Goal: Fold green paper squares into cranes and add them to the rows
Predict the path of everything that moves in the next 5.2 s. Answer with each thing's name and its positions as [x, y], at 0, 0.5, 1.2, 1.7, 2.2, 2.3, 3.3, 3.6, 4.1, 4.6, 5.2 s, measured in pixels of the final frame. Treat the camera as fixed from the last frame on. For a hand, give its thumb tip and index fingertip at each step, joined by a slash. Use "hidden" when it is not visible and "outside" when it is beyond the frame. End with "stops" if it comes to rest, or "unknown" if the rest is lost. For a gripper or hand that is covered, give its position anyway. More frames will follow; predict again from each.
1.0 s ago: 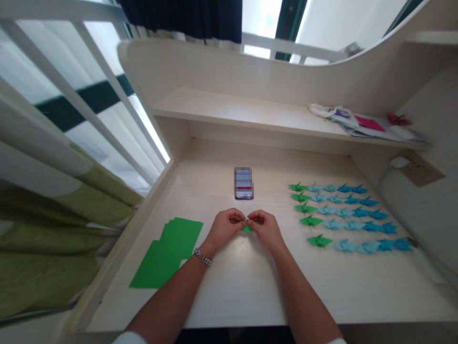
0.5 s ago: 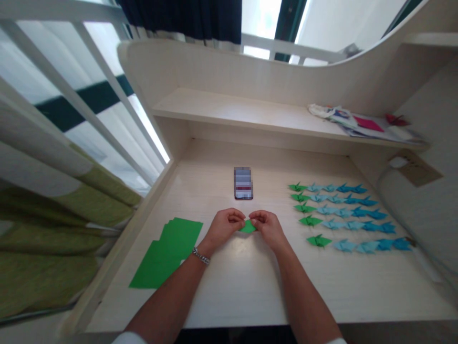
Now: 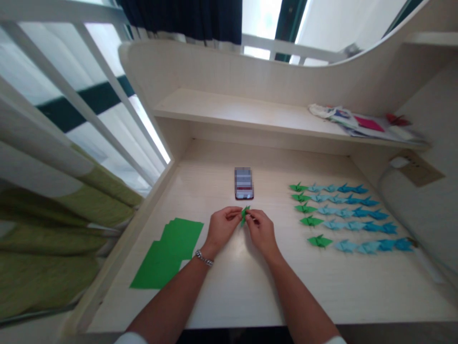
green origami paper crane: [245, 215] [248, 219] [248, 227] [249, 227] [248, 227] [247, 227] [246, 225] [246, 225] [246, 221] [245, 215] [245, 220]
left hand: [243, 216]/[243, 210] [242, 215]/[242, 208] [246, 224]/[247, 222] [247, 223]/[248, 221] [247, 223]/[247, 219] [247, 222]/[247, 219] [243, 220]/[242, 215] [243, 220]/[242, 215] [242, 213]/[240, 203] [244, 216]/[246, 214] [245, 216]/[245, 209]
right hand: [249, 218]/[245, 212] [250, 217]/[247, 217] [249, 224]/[248, 220] [250, 221]/[248, 221] [250, 223]/[248, 222] [250, 223]/[248, 222] [250, 221]/[249, 223] [250, 220]/[249, 225] [250, 217]/[250, 222] [247, 220]/[246, 218] [250, 218]/[250, 213]

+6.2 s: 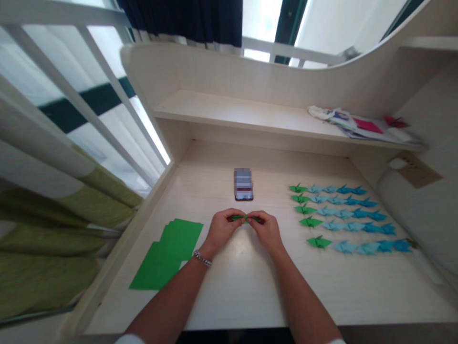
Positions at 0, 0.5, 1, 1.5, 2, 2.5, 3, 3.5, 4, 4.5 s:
green origami paper crane: [245, 218] [245, 221] [245, 224] [246, 225] [246, 227] [247, 228] [246, 227] [246, 228] [247, 225] [244, 212]

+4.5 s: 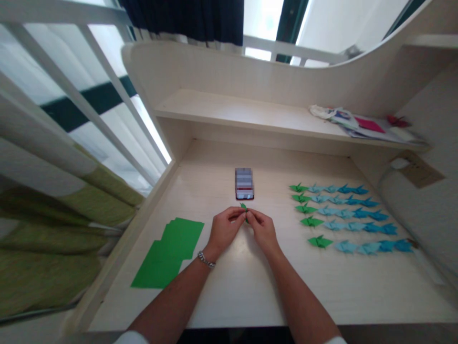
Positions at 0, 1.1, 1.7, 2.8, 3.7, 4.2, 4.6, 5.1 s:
green origami paper crane: [245, 211] [248, 224] [248, 224] [244, 221] [245, 221] [247, 215] [246, 210] [245, 209]
left hand: [244, 215]/[246, 211] [246, 223]/[247, 221] [246, 222]/[248, 220] [244, 218]/[241, 213] [243, 218]/[241, 212] [244, 214]/[239, 204] [248, 217]/[245, 214] [247, 216]/[242, 212]
right hand: [248, 215]/[244, 210] [249, 224]/[247, 220] [249, 220]/[247, 219] [248, 219]/[246, 220] [248, 218]/[246, 222] [251, 213]/[250, 215] [253, 214]/[250, 210] [251, 215]/[250, 210]

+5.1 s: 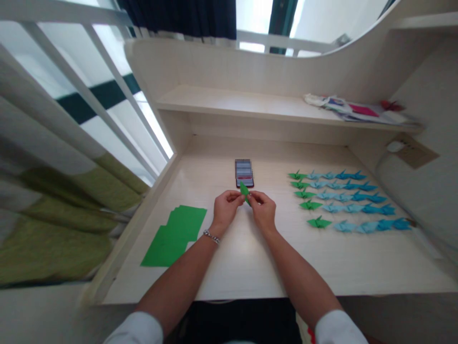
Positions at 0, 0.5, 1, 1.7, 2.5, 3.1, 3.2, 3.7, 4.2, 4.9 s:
left hand: [246, 198]/[242, 195] [245, 197]/[243, 197] [244, 197]/[243, 197] [248, 194]/[248, 193] [244, 197]/[252, 193] [245, 196]/[246, 195] [244, 196]/[246, 195] [243, 195]/[244, 193] [245, 197]/[243, 192] [246, 197]/[245, 197]

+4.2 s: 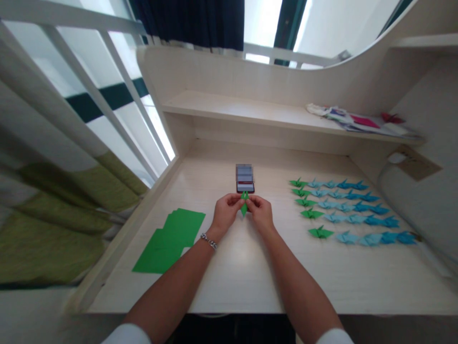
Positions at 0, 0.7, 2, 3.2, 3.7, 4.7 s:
green origami paper crane: [244, 203] [245, 204] [248, 209] [250, 211] [251, 213] [246, 206]
left hand: [246, 202]/[243, 197] [247, 202]/[246, 202] [249, 207]/[248, 207] [252, 208]/[250, 210] [253, 210]/[250, 212] [249, 203]/[247, 204]
right hand: [247, 202]/[244, 198] [248, 201]/[248, 199] [249, 201]/[250, 201] [252, 200]/[255, 198] [252, 199]/[257, 196] [246, 206]/[249, 203]

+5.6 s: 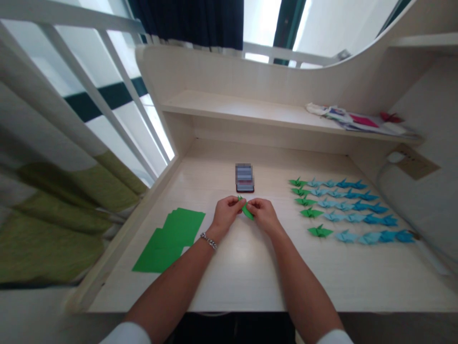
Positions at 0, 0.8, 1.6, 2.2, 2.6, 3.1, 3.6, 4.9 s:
right hand: [245, 205]/[246, 209] [251, 204]/[253, 199] [247, 204]/[250, 201] [248, 205]/[250, 203] [249, 208]/[250, 204] [249, 207]/[250, 204] [249, 208]/[252, 205] [246, 204]/[245, 203]

